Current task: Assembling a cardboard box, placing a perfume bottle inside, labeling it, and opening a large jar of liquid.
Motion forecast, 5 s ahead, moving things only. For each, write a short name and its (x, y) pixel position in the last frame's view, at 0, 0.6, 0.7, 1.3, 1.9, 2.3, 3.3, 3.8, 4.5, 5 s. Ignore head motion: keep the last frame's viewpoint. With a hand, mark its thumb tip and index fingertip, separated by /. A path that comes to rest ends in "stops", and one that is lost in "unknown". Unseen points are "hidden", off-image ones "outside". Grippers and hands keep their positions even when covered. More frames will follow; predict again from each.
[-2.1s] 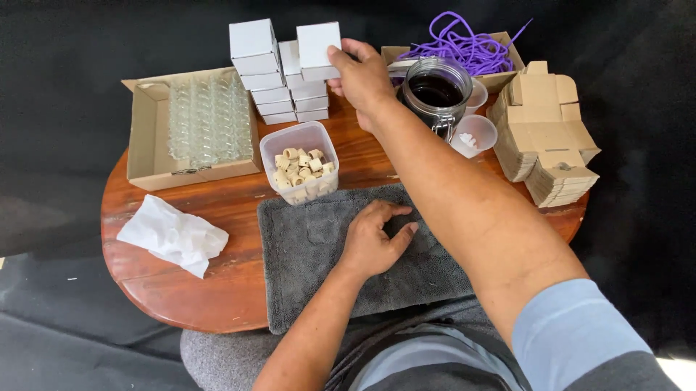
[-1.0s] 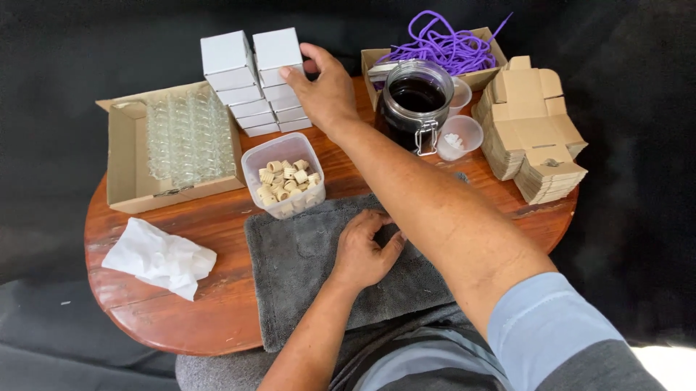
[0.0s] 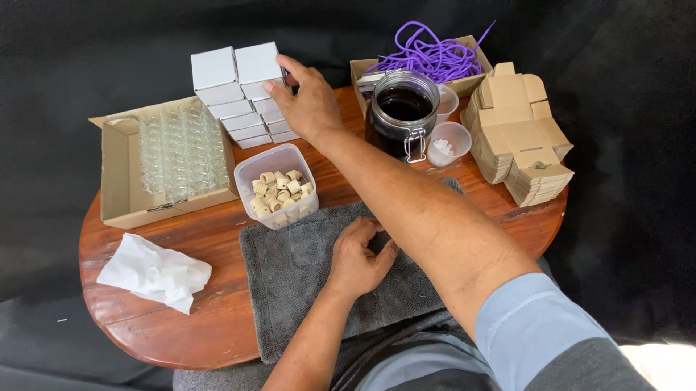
small clear glass perfume bottle: hidden hidden hidden hidden hidden hidden (387, 214) (412, 212) hidden hidden
dark gray towel: (343, 275) (343, 275) (343, 275) (343, 275) (343, 275) (343, 275) (343, 275) (368, 271) (356, 274) (355, 274)
left hand: (397, 241)/(384, 240) (396, 247)/(393, 245) (395, 257)/(395, 254) (162, 187)/(140, 183) (141, 201)/(141, 193) (155, 187)/(142, 185) (375, 216)/(370, 203) (403, 222)/(399, 216) stops
right hand: (268, 84)/(278, 57) (289, 145)/(295, 111) (335, 191)/(329, 160) (442, 254)/(441, 228) (441, 255)/(442, 228) (442, 254)/(442, 229) (457, 217)/(459, 201) (447, 206)/(448, 184) (418, 229)/(409, 216) (414, 218)/(407, 207)

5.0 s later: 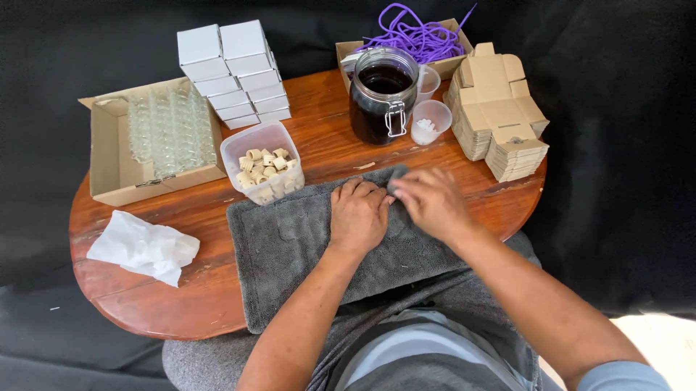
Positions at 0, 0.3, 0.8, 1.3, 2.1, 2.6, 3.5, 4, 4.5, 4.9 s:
right hand: (397, 193)/(390, 184) (393, 196)/(386, 191) (409, 193)/(402, 184) (398, 177)/(395, 169) (393, 195)/(387, 190) (396, 195)/(391, 187) (403, 192)/(398, 185) (395, 196)/(389, 191) stops

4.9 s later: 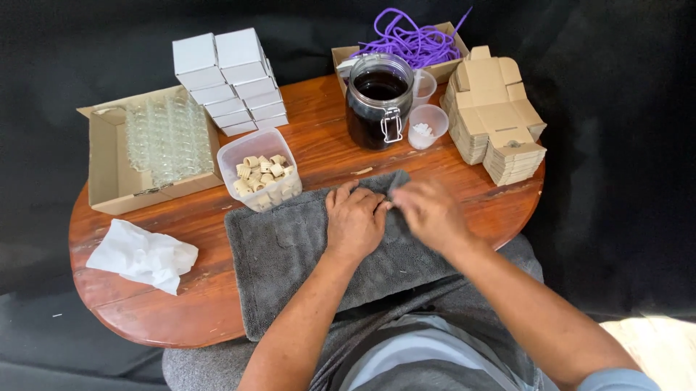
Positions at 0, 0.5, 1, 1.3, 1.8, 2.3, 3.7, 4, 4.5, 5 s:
right hand: (396, 201)/(390, 196) (394, 204)/(386, 198) (407, 206)/(407, 199) (407, 205)/(407, 191) (407, 202)/(404, 190) (401, 207)/(393, 201) (412, 202)/(407, 197) (425, 190)/(419, 181) (398, 198)/(393, 190) (391, 209)/(387, 205)

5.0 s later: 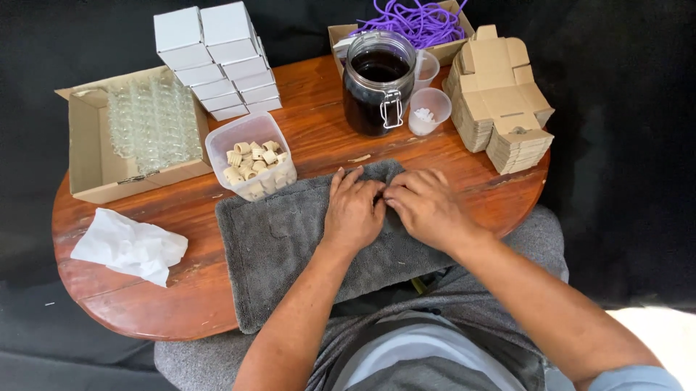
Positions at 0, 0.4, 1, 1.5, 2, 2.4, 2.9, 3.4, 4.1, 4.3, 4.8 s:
right hand: (389, 200)/(385, 195) (402, 189)/(397, 182) (400, 204)/(393, 197) (400, 186)/(396, 181) (411, 191)/(409, 184) (393, 187)/(392, 184) (403, 199)/(399, 193) (413, 191)/(409, 185) (414, 190)/(410, 184) (400, 210)/(394, 205) (409, 187)/(407, 180)

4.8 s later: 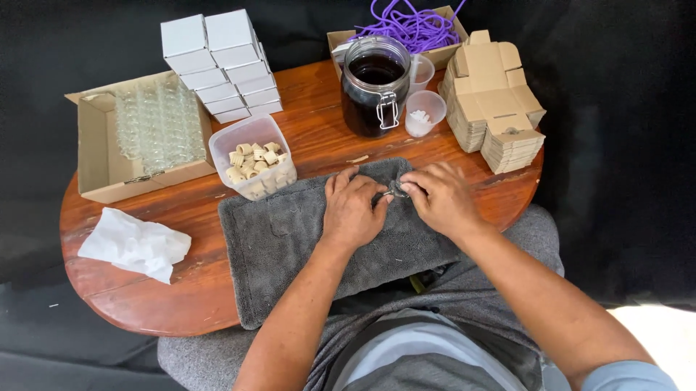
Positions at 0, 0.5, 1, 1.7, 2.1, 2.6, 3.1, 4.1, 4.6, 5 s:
right hand: (406, 185)/(404, 178) (391, 193)/(384, 186) (391, 187)/(389, 177) (388, 196)/(387, 196) (390, 190)/(394, 187) (400, 188)/(396, 180) (412, 183)/(414, 173) (417, 182)/(411, 180) (410, 183)/(402, 174) (393, 192)/(389, 188)

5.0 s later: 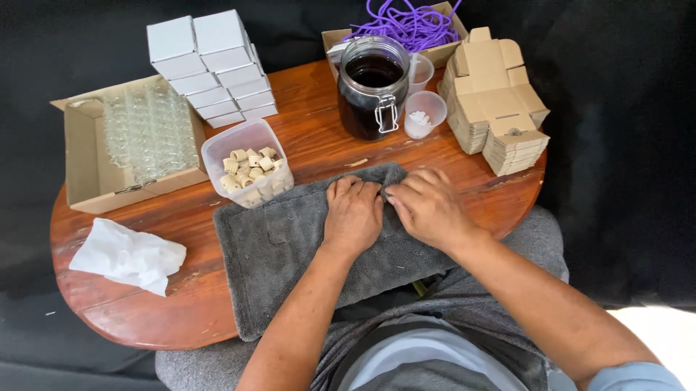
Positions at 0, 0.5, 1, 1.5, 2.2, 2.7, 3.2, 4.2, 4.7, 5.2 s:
right hand: (393, 198)/(388, 194) (410, 190)/(409, 184) (394, 198)/(388, 193) (395, 194)/(392, 185) (398, 189)/(397, 181) (410, 180)/(407, 174) (412, 182)/(409, 177) (402, 202)/(399, 193) (405, 192)/(405, 185) (402, 181)/(399, 175)

